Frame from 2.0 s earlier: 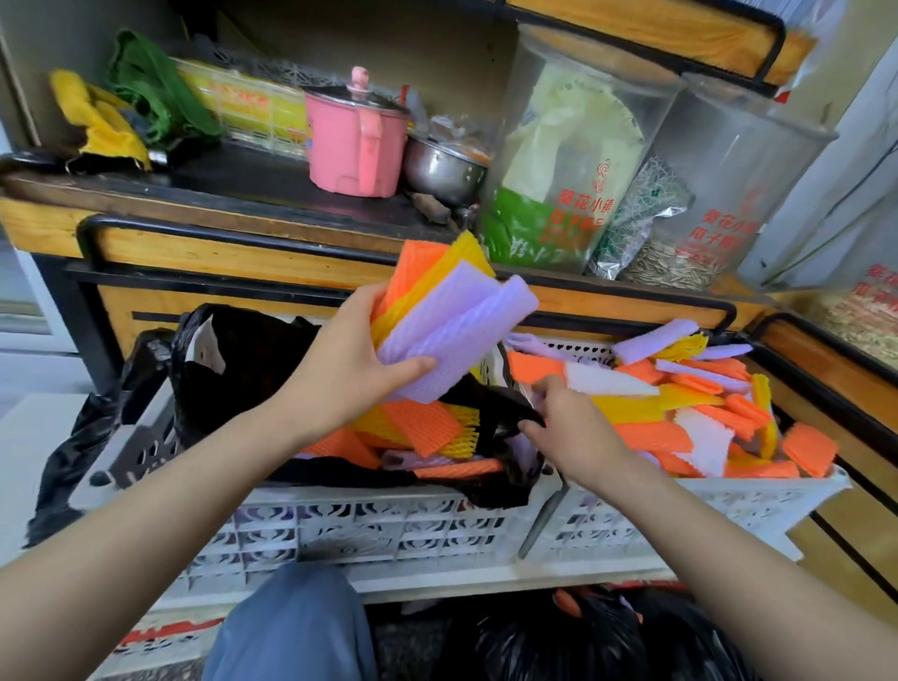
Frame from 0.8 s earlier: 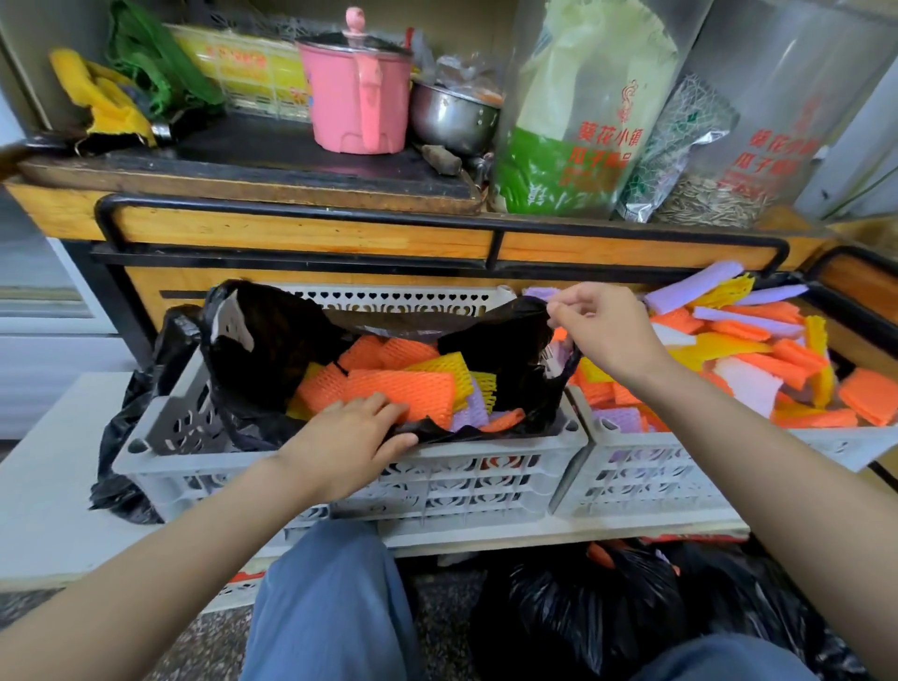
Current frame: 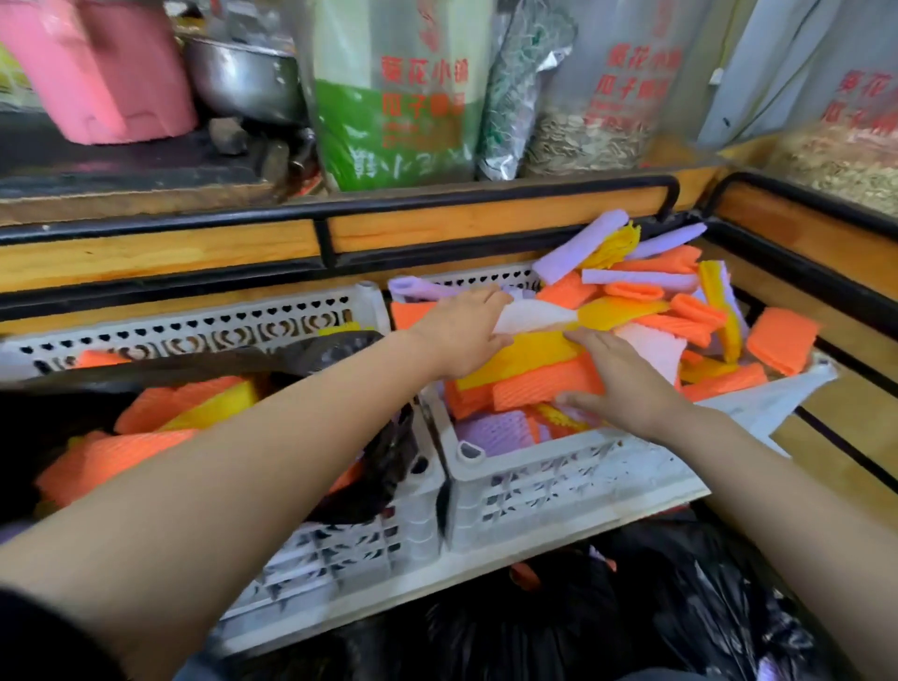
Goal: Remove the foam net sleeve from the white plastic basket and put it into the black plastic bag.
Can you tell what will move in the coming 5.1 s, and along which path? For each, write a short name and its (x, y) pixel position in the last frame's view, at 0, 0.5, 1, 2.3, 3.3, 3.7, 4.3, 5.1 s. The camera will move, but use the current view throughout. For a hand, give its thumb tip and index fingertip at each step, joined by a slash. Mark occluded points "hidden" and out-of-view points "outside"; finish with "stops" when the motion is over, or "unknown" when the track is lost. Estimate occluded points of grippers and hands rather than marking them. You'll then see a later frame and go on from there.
black plastic bag: (182, 421) (182, 421) (182, 421) (182, 421) (182, 421) (182, 421) (182, 421) (303, 399)
bunch of white, yellow and orange foam sleeves: (530, 334) (547, 348) (483, 227) (310, 275) (306, 267) (303, 295) (182, 235) outside
left hand: (510, 332)/(507, 290) (525, 348)/(518, 314) (449, 223)/(444, 218) (355, 284)/(334, 257) (335, 275)/(323, 250) (333, 303)/(327, 282) (219, 211)/(234, 235) (12, 480)/outside
right hand: (553, 395)/(564, 326) (549, 394)/(548, 351) (601, 327)/(610, 310) (503, 370)/(507, 329) (449, 334)/(456, 286) (445, 322)/(462, 292) (233, 248)/(277, 171) (322, 433)/(340, 399)

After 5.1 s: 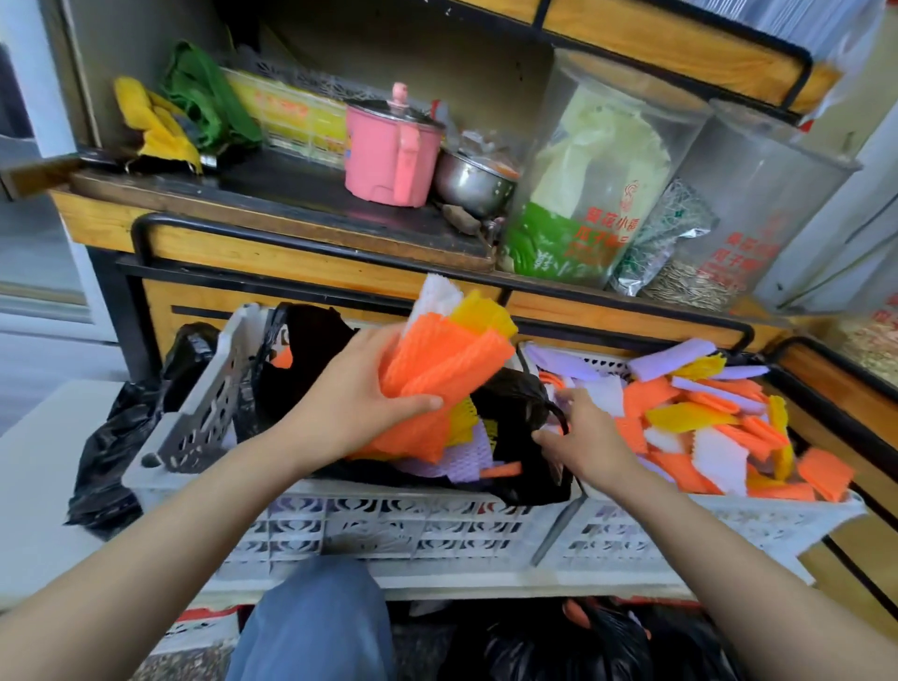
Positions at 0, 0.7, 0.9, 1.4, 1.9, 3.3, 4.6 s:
black plastic bag: (400, 414) (349, 396) (371, 406) (384, 400) (381, 415) stops
bunch of white, yellow and orange foam sleeves: (438, 368) (451, 408) (442, 416) (467, 414) (458, 441) stops
left hand: (444, 401)/(428, 323) (449, 415)/(446, 357) (422, 409)/(420, 371) (439, 451)/(467, 418) (585, 350)/(575, 344) (590, 385)/(586, 378) (636, 404)/(621, 389)
right hand: (535, 432)/(545, 415) (540, 349)/(541, 372) (553, 342)/(550, 363) (567, 333)/(562, 353) (625, 365)/(616, 371) (722, 391)/(726, 381) (705, 469)/(734, 459)

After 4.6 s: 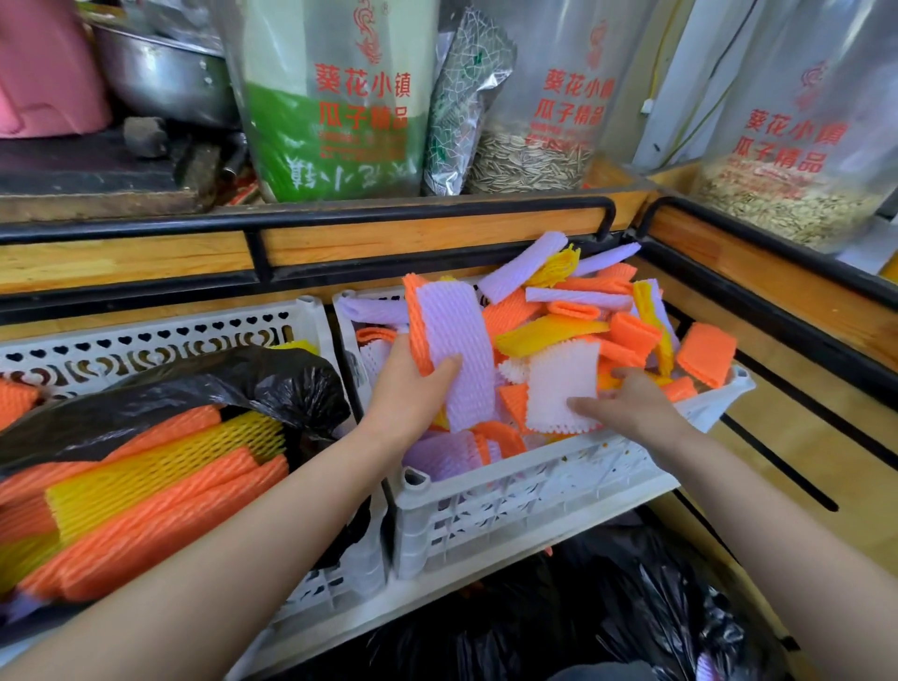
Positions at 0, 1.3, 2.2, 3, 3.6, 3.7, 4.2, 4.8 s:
black plastic bag: (161, 449) (161, 449) (88, 459) (45, 483) (74, 476) stops
bunch of orange, purple, white and yellow foam sleeves: (452, 351) (281, 255) (162, 437) (114, 452) outside stops
left hand: (453, 350)/(437, 332) outside outside outside outside outside (381, 320)/(380, 286) (368, 305)/(373, 294)
right hand: (566, 402)/(604, 374) (29, 394)/(123, 213) outside outside outside (125, 435)/(167, 415) (471, 362)/(481, 318) (434, 346)/(433, 318)

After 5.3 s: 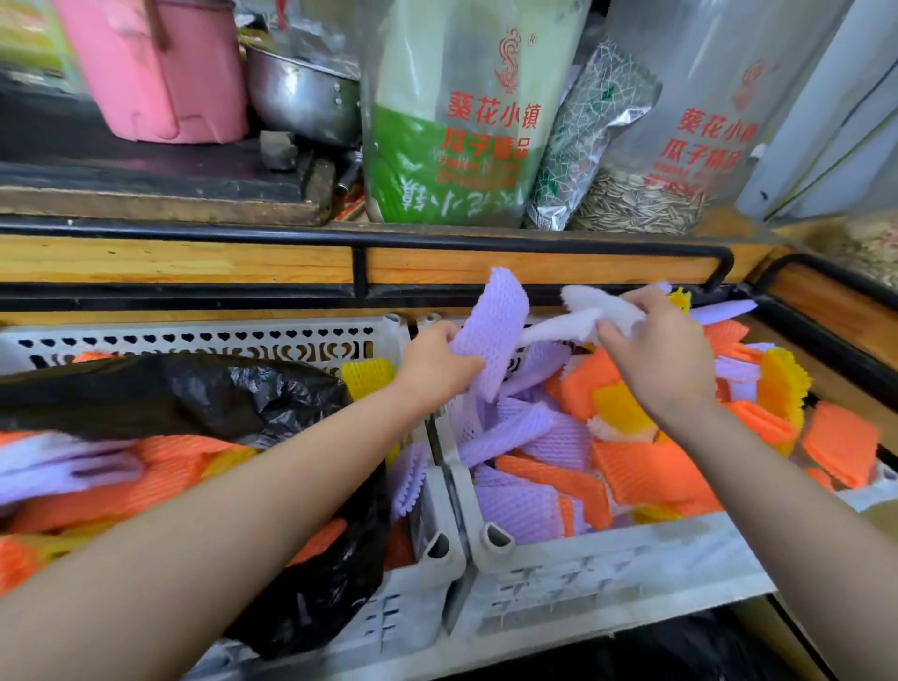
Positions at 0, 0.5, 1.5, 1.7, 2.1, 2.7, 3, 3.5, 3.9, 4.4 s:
bunch of purple and white foam sleeves: (505, 330) (507, 357) (387, 328) (364, 326) (378, 358) (433, 336) (405, 336) (392, 347) (368, 315) (141, 293)
left hand: (473, 359)/(468, 348) (475, 348)/(499, 353) (362, 319)/(355, 314) (337, 316)/(331, 312) (367, 351)/(349, 348) (451, 355)/(409, 325) (409, 355)/(372, 325) (394, 361)/(360, 330) (344, 342)/(317, 305) (62, 333)/(120, 290)
right hand: (604, 317)/(617, 303) (550, 405)/(552, 364) (455, 406)/(454, 390) (406, 448)/(436, 464) (484, 350)/(501, 356) (458, 421)/(451, 391) (513, 443)/(510, 402) (513, 399)/(526, 392) (417, 324)/(440, 294) (110, 370)/(167, 265)

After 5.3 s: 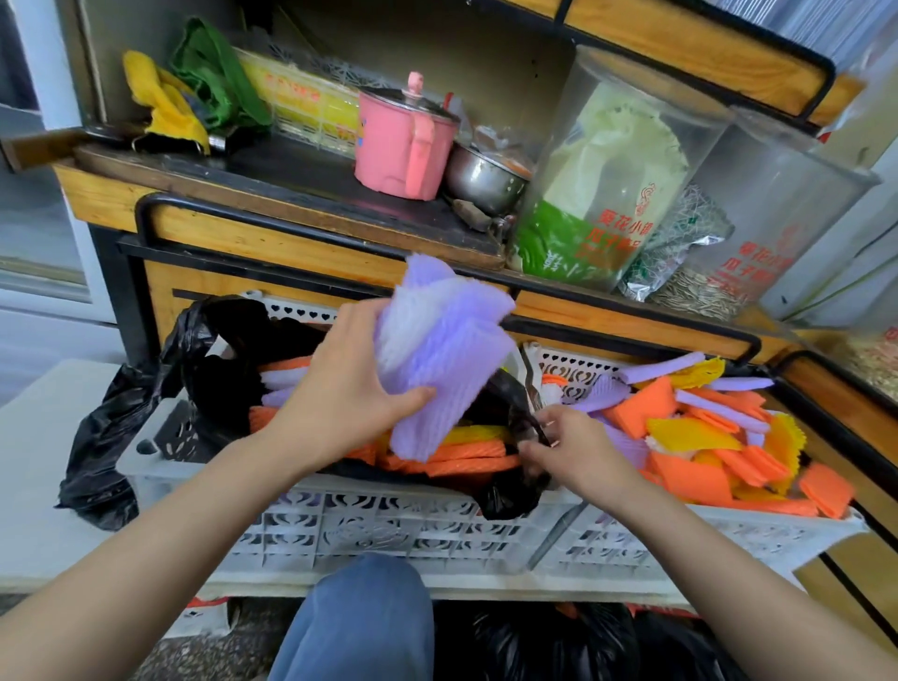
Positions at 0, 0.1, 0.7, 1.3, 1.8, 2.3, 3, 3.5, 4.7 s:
black plastic bag: (351, 414) (347, 410) (330, 398) stops
bunch of purple and white foam sleeves: (438, 351) (450, 387) (457, 360) (447, 384) (456, 409) stops
bunch of yellow, purple and orange foam sleeves: hidden hidden hidden hidden (707, 435) (707, 435) (713, 426) (717, 397) (623, 394)
left hand: (433, 388)/(402, 310) (438, 413)/(421, 329) (419, 410)/(418, 342) (450, 420)/(449, 387) (505, 417)/(523, 396) (688, 433)/(685, 412) (658, 420)/(668, 401) (655, 417)/(686, 411) (625, 391)/(620, 389)
right hand: (519, 435)/(528, 430) (539, 412)/(545, 432) (557, 340)/(554, 357) (580, 330)/(571, 343) (612, 397)/(605, 377) (734, 462)/(787, 422) (780, 450)/(799, 449) (763, 404)/(774, 380) (707, 413)/(712, 394)

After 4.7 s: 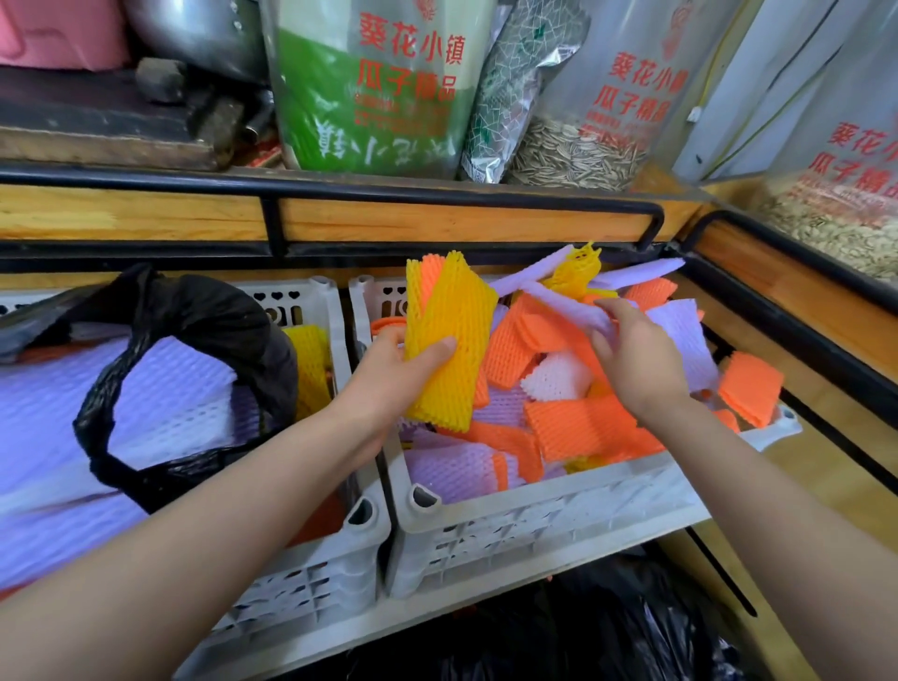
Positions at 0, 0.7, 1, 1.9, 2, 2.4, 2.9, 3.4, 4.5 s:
black plastic bag: (140, 407) (140, 407) (140, 407) (140, 407) (140, 407) (175, 401) (148, 398) (93, 420) (135, 401)
bunch of yellow, purple and orange foam sleeves: (449, 337) (463, 342) (452, 338) outside outside outside (84, 488) (68, 340) (122, 449)
left hand: (452, 330)/(446, 328) (501, 322)/(472, 316) (457, 338)/(453, 309) outside outside outside outside/(55, 399) outside (153, 515)/(197, 409)
right hand: (594, 327)/(599, 298) (491, 477)/(483, 352) (506, 366)/(562, 320) outside (114, 407)/(224, 326) (237, 341)/(213, 356) (236, 312)/(216, 325) (203, 294)/(185, 299) (233, 268)/(215, 292)

